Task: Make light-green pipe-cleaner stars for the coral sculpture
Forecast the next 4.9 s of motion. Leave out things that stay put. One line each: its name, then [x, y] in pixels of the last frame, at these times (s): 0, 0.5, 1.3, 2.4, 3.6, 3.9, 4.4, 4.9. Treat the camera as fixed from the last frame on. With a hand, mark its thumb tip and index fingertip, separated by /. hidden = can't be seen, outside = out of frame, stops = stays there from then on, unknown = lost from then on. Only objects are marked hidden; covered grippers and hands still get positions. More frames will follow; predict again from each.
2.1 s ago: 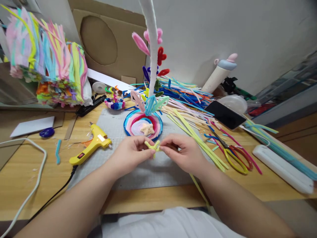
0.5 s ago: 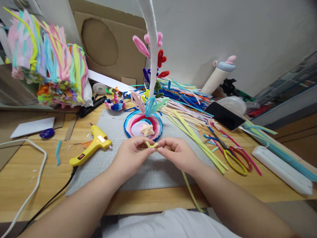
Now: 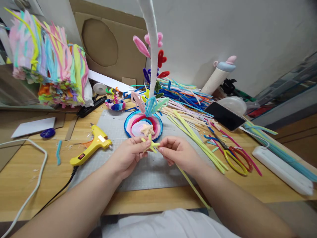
light-green pipe-cleaner star with long tail: [151, 144] [153, 150] [152, 147] [155, 145] [153, 144] [151, 143] [156, 154] [154, 149]
left hand: [154, 142]/[152, 144] [159, 151]/[154, 151] [155, 147]/[153, 143] [157, 148]/[155, 145] [157, 144]/[153, 144] [156, 142]/[151, 141] [159, 156]/[156, 154] [159, 150]/[153, 150]
right hand: [156, 149]/[159, 151] [158, 149]/[156, 150] [162, 148]/[151, 150] [157, 146]/[157, 147] [158, 146]/[159, 148] [156, 152]/[156, 152] [161, 149]/[158, 149] [160, 152]/[153, 152]

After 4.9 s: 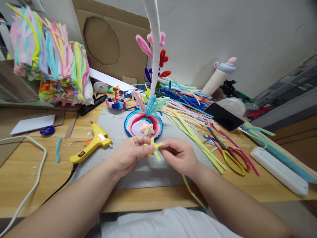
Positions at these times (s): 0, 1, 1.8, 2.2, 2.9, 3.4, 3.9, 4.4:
light-green pipe-cleaner star with long tail: [155, 147] [152, 143] [153, 140] [154, 140] [154, 141] [155, 142] [152, 143] [155, 156]
left hand: [159, 148]/[154, 148] [158, 146]/[155, 145] [155, 142]/[153, 139] [156, 143]/[153, 138] [157, 143]/[153, 138] [162, 147]/[155, 143] [153, 146]/[152, 146] [159, 161]/[154, 159]
right hand: [160, 150]/[153, 151] [157, 145]/[155, 146] [158, 145]/[159, 147] [159, 144]/[159, 143] [161, 146]/[160, 144] [159, 145]/[163, 146] [157, 151]/[156, 154] [160, 156]/[159, 156]

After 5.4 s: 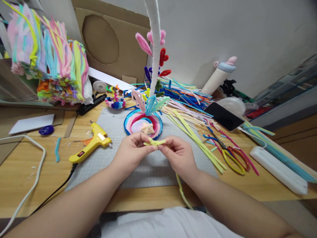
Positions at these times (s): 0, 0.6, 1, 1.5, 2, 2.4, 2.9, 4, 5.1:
light-green pipe-cleaner star with long tail: [155, 143] [153, 143] [155, 144] [152, 139] [153, 146] [156, 154] [155, 144] [151, 141] [155, 150]
left hand: [159, 148]/[151, 144] [162, 147]/[157, 143] [158, 145]/[154, 143] [156, 140]/[149, 138] [156, 148]/[153, 149] [158, 154]/[156, 153] [159, 147]/[152, 146] [156, 140]/[151, 142] [159, 152]/[154, 151]
right hand: [158, 145]/[159, 148] [156, 145]/[157, 147] [163, 143]/[163, 145] [156, 149]/[155, 147] [160, 149]/[155, 149] [163, 154]/[157, 154] [158, 147]/[160, 147] [157, 145]/[160, 146] [159, 149]/[161, 148]

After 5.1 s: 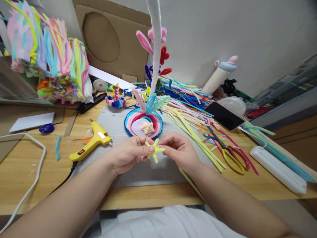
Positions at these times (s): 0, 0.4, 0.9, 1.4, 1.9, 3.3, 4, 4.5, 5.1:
light-green pipe-cleaner star with long tail: [155, 149] [154, 142] [156, 141] [152, 144] [152, 141] [155, 142] [152, 142] [152, 142] [152, 147]
left hand: [159, 150]/[154, 149] [159, 145]/[152, 141] [161, 145]/[158, 141] [159, 146]/[153, 147] [155, 138]/[151, 140] [157, 143]/[151, 142] [159, 146]/[157, 141] [156, 141]/[152, 142] [157, 148]/[153, 150]
right hand: [159, 148]/[161, 146] [159, 149]/[158, 150] [158, 140]/[162, 144] [158, 143]/[159, 147] [159, 145]/[163, 147] [156, 147]/[157, 146] [158, 144]/[156, 144] [160, 141]/[159, 143] [159, 151]/[155, 153]

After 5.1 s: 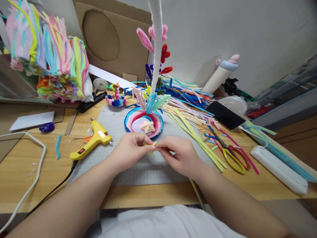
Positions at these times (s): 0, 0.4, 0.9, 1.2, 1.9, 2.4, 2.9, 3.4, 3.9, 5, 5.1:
light-green pipe-cleaner star with long tail: [153, 147] [155, 154] [154, 143] [156, 141] [155, 143] [152, 140] [156, 138] [155, 138] [153, 139] [155, 142] [154, 142]
left hand: [158, 148]/[153, 150] [158, 149]/[154, 152] [157, 140]/[155, 142] [158, 141]/[154, 143] [155, 144]/[155, 144] [154, 137]/[151, 137] [160, 141]/[155, 138] [159, 140]/[153, 139] [156, 142]/[152, 141] [160, 146]/[153, 143] [160, 146]/[152, 144]
right hand: [160, 151]/[155, 152] [163, 151]/[155, 152] [157, 146]/[155, 140] [157, 143]/[161, 146] [157, 144]/[158, 146] [158, 146]/[160, 146] [160, 140]/[159, 139] [163, 139]/[164, 143] [161, 149]/[157, 152] [158, 146]/[164, 148] [158, 145]/[163, 147]

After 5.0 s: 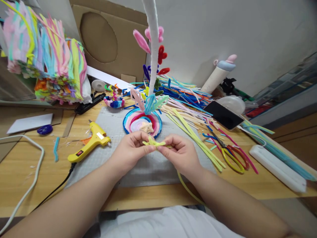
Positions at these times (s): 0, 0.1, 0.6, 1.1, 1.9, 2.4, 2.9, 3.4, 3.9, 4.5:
light-green pipe-cleaner star with long tail: [153, 143] [152, 143] [152, 144] [151, 145] [151, 140] [150, 152] [153, 149] [154, 142] [154, 142] [156, 144]
left hand: [158, 147]/[151, 145] [158, 147]/[150, 145] [156, 143]/[152, 146] [155, 147]/[154, 147] [154, 140]/[149, 139] [155, 154]/[152, 155] [156, 148]/[149, 149] [156, 144]/[150, 143] stops
right hand: [156, 147]/[163, 149] [156, 146]/[161, 148] [153, 145]/[156, 146] [154, 146]/[154, 146] [154, 148]/[159, 149] [157, 154]/[153, 156] [156, 148]/[156, 150] [155, 147]/[158, 145] [155, 147]/[157, 142] [157, 148]/[160, 150]

